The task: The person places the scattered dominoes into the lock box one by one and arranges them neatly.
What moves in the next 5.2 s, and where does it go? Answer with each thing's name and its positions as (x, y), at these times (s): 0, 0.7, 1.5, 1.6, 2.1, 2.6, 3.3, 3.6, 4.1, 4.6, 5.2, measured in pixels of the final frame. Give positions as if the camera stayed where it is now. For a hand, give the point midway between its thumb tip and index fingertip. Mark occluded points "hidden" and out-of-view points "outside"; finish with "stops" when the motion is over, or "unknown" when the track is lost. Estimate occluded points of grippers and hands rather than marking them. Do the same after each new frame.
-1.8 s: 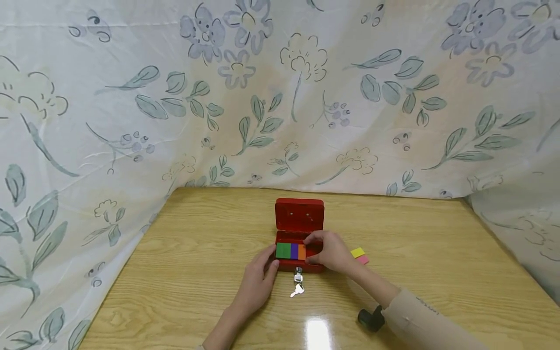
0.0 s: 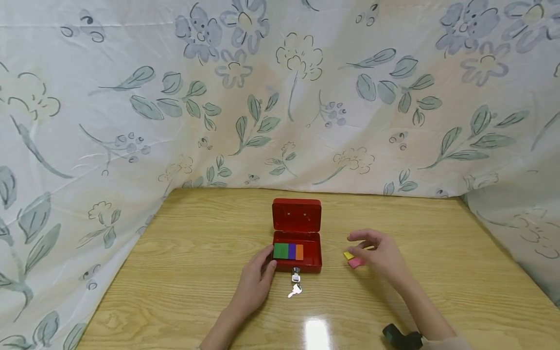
yellow domino: (349, 256) (351, 253) (346, 255) (344, 256) (340, 259) (338, 263) (336, 263) (337, 261) (342, 252) stops
pink domino: (355, 262) (355, 262) (355, 262) (355, 259) (352, 261) (348, 262) (346, 262) (346, 262) (347, 271) stops
right hand: (350, 245) (363, 248) (353, 255) (351, 256) (345, 260) (341, 264) (337, 264) (338, 262) (344, 254) stops

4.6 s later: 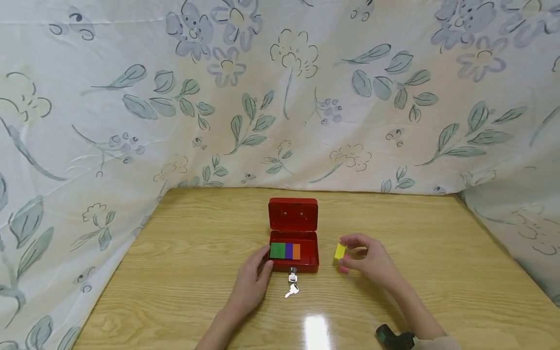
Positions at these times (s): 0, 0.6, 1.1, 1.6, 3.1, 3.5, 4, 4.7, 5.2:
yellow domino: (339, 252) (337, 252) (335, 253) (332, 251) (305, 252) stops
right hand: (342, 252) (340, 253) (336, 255) (333, 253) (305, 253) stops

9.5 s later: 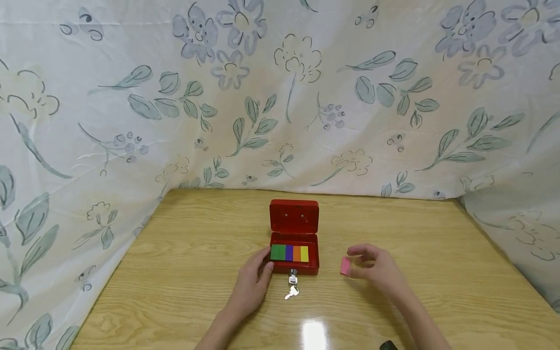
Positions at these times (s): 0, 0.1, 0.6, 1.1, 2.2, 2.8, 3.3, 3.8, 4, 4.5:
pink domino: (346, 266) (346, 266) (345, 266) (344, 268) (344, 268) (344, 267) (340, 260) (320, 252) (316, 253) (311, 254)
right hand: (349, 262) (348, 263) (349, 265) (347, 269) (346, 271) (347, 268) (341, 259) (321, 251) (316, 252) (310, 254)

